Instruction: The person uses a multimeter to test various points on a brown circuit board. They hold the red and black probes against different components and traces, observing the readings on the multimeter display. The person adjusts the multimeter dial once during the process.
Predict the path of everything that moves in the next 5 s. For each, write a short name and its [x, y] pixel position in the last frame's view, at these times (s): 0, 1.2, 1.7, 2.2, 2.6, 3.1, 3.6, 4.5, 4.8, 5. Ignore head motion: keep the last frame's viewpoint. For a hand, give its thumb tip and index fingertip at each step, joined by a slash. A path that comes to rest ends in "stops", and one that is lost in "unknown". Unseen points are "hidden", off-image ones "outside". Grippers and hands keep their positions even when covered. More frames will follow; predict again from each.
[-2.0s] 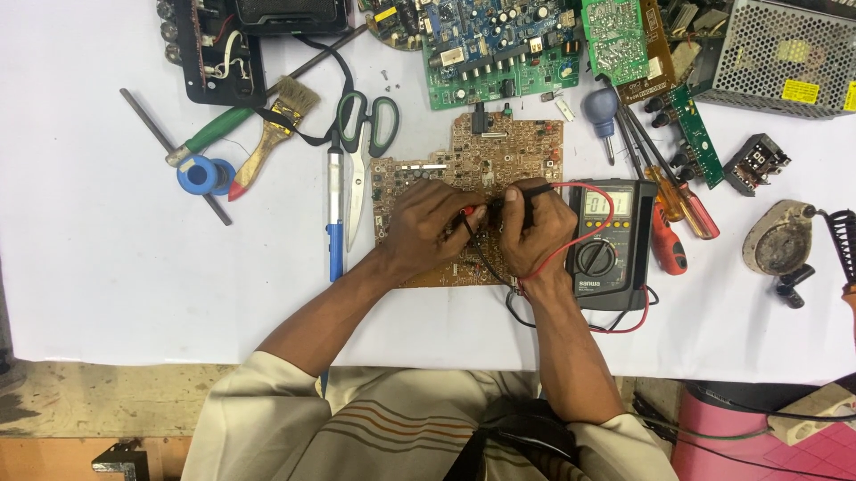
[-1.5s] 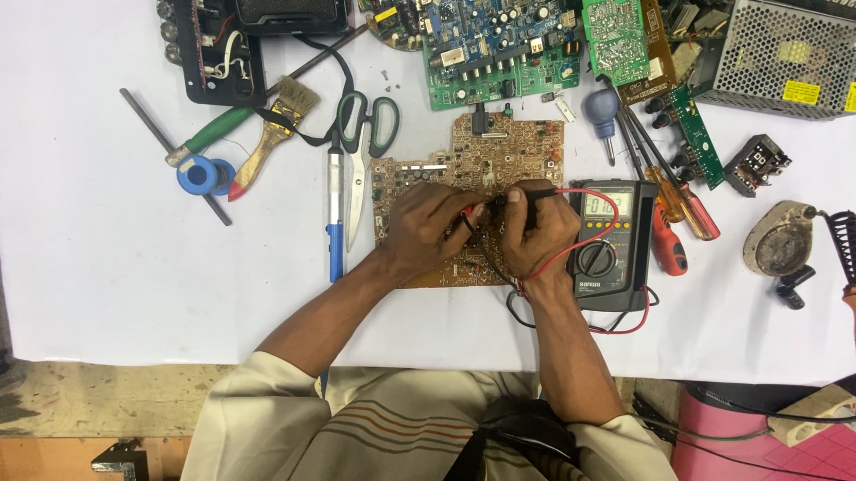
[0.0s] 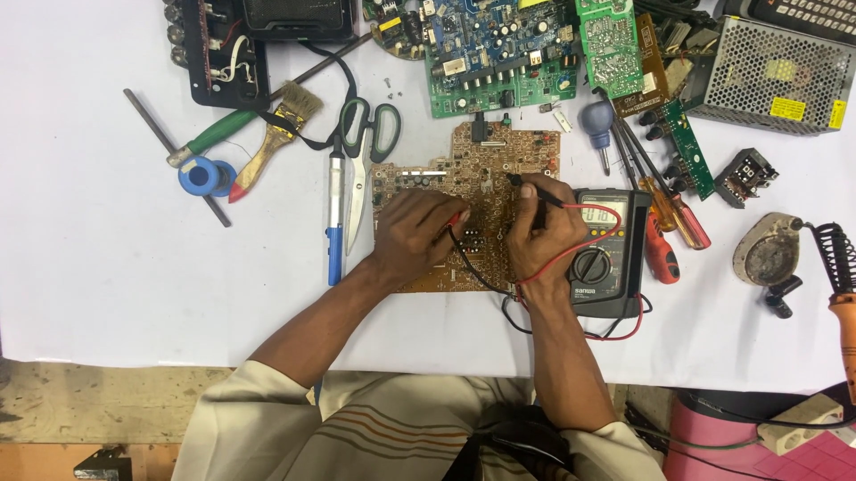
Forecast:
black multimeter probe: [538, 192] [538, 193] [537, 194] [536, 193] [536, 194] [534, 195] [521, 201] [504, 199] stops
right hand: [535, 184]/[523, 179] [533, 188]/[521, 184] [533, 189]/[520, 185] [530, 187]/[519, 184] [531, 187]/[519, 185] [529, 189]/[517, 188] [516, 191]/[505, 186] [492, 195]/[488, 184] stops

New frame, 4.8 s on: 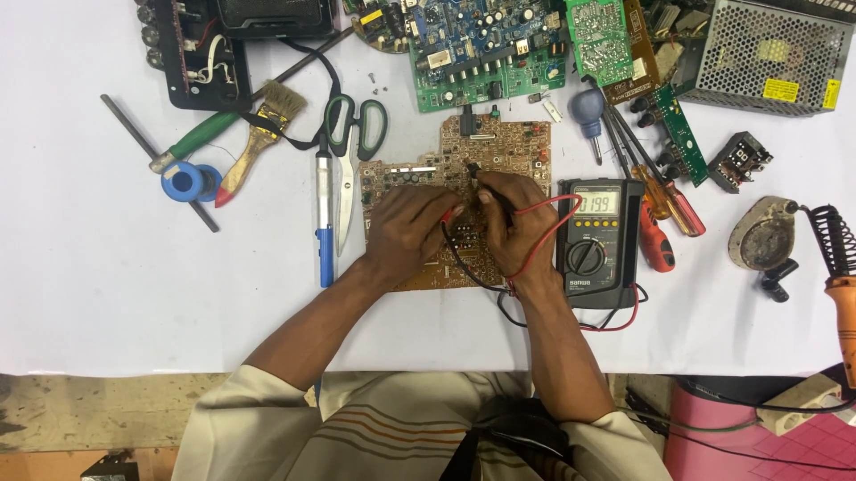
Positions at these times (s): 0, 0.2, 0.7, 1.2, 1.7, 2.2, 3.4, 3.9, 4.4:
black multimeter probe: [495, 192] [495, 193] [499, 192] [520, 186] [524, 185] [526, 186] [530, 186] stops
right hand: [483, 190]/[478, 179] [484, 189]/[479, 178] [490, 186]/[482, 177] [510, 180]/[500, 173] [519, 178]/[508, 172] [516, 180]/[509, 174] [523, 181]/[514, 176] [528, 177]/[520, 170] [533, 176]/[523, 167]

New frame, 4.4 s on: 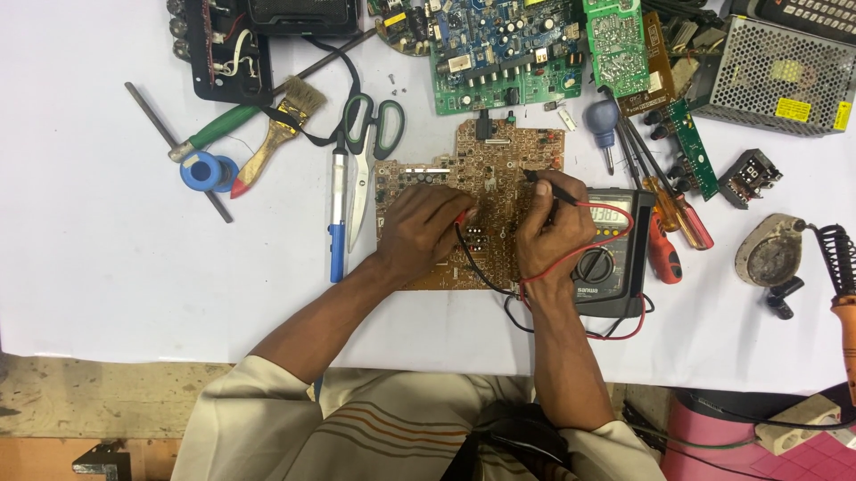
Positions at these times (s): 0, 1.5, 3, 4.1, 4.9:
black multimeter probe: [552, 188] [541, 191] stops
right hand: [552, 182]/[542, 173] [533, 185]/[523, 182] [528, 182]/[520, 173] stops

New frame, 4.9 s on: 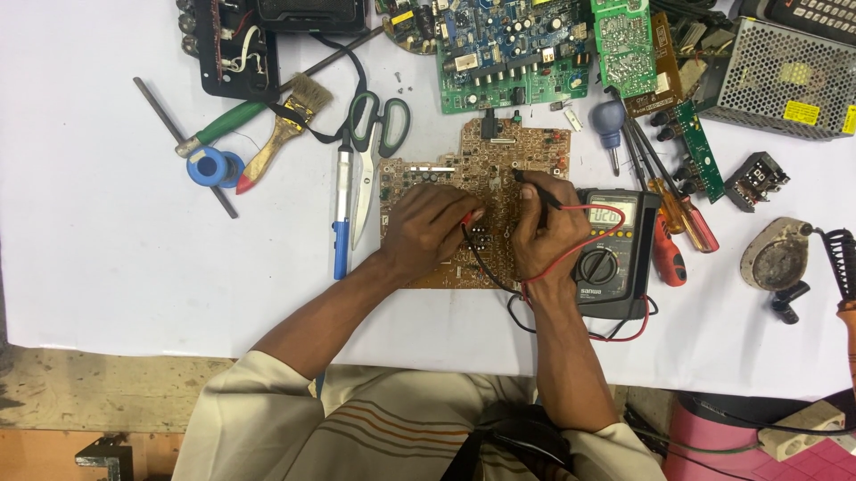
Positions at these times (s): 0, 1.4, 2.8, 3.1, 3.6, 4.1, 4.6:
red multimeter probe: [467, 219] [467, 219] [577, 279] [623, 302] [729, 293] [691, 270] [700, 250]
black multimeter probe: [538, 190] [536, 191] [620, 317] [680, 313] [739, 314] [711, 295] [715, 312]
left hand: [476, 216]/[479, 204] [479, 216]/[481, 204] [595, 298]/[592, 282] [643, 318]/[648, 299] [593, 326]/[600, 304] [586, 315]/[596, 289] [585, 320]/[593, 294]
right hand: [530, 183]/[524, 176] [530, 182]/[523, 175] [693, 355]/[601, 293] [619, 357]/[642, 331] [723, 323]/[730, 310] [662, 286]/[662, 288] [600, 261]/[629, 268]

